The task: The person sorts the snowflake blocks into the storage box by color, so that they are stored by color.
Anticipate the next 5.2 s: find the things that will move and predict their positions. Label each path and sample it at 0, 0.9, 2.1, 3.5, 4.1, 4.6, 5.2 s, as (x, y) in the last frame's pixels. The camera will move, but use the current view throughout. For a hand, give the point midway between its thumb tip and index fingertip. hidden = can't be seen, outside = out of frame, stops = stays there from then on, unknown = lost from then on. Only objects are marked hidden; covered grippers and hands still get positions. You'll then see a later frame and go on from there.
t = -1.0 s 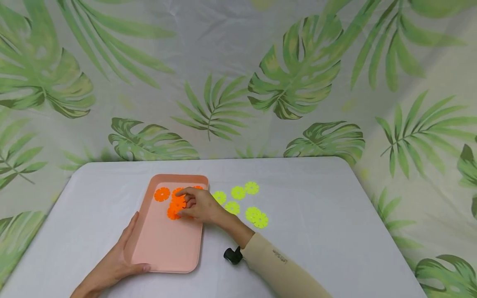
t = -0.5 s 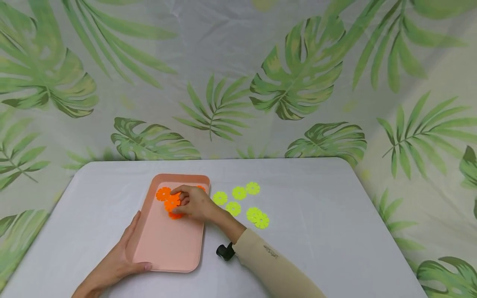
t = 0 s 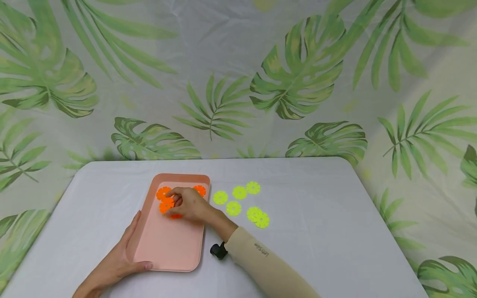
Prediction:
right hand: (170, 205) (164, 205) (173, 192) (237, 178) (254, 181) (258, 185) (256, 190)

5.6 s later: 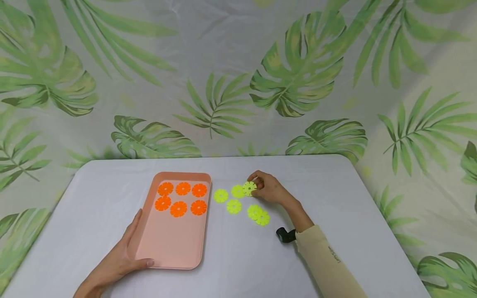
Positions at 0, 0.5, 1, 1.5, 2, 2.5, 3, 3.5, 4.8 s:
neon yellow snowflake block: (250, 188) (240, 188) (225, 192) (213, 196) (203, 201) (197, 203) (193, 212) (196, 223) (193, 229)
right hand: (253, 187) (244, 186) (228, 190) (218, 193) (209, 198) (203, 200) (198, 209) (200, 218) (212, 198)

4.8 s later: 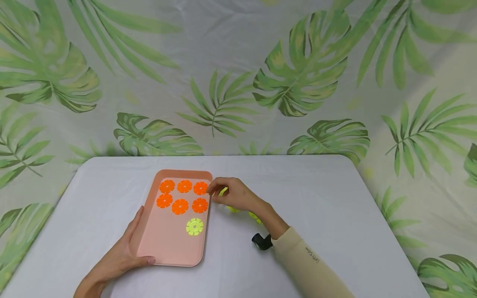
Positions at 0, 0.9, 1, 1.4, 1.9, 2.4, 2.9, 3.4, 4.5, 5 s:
neon yellow snowflake block: (240, 189) (240, 189) (240, 189) (240, 189) (240, 189) (240, 190) (238, 190) (225, 191) (201, 199) (189, 206)
right hand: (214, 196) (233, 192) (235, 191) (241, 187) (241, 187) (240, 189) (239, 187) (227, 187) (206, 197) (195, 204)

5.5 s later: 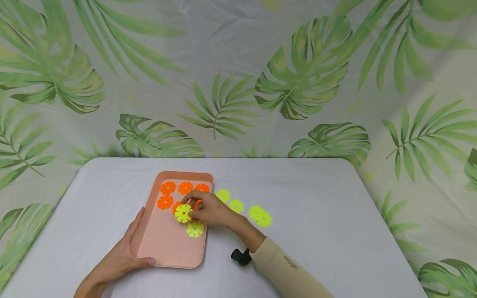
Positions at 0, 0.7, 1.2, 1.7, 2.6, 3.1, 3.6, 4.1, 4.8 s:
neon yellow snowflake block: (183, 213) (180, 219) (178, 223) stops
right hand: (190, 211) (187, 215) (185, 219) (184, 217) (210, 189) (219, 186) (225, 185) (228, 187) (224, 194)

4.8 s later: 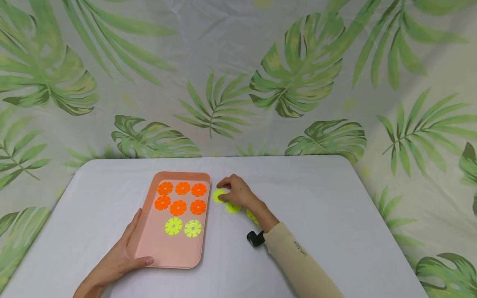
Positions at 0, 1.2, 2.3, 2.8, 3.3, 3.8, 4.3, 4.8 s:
neon yellow snowflake block: (220, 196) (219, 191) (195, 198) (177, 208) (168, 215) (160, 219) (154, 222) (153, 224)
right hand: (221, 193) (222, 188) (200, 195) (184, 205) (174, 212) (166, 217) (161, 220) (161, 221)

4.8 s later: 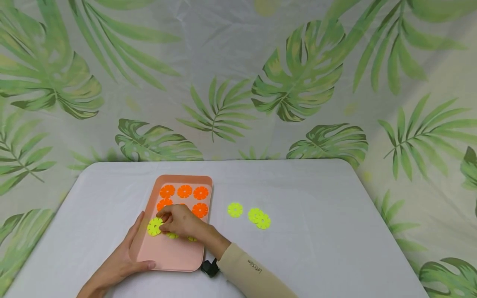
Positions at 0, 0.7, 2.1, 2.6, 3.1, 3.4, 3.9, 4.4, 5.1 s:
neon yellow snowflake block: (235, 209) (235, 209) (235, 209) (235, 209) (235, 209) (234, 210) (234, 211) (231, 209) (222, 203)
right hand: (163, 224) (168, 220) (226, 198) (235, 202) (239, 207) (239, 209) (238, 211) (234, 206) (226, 202)

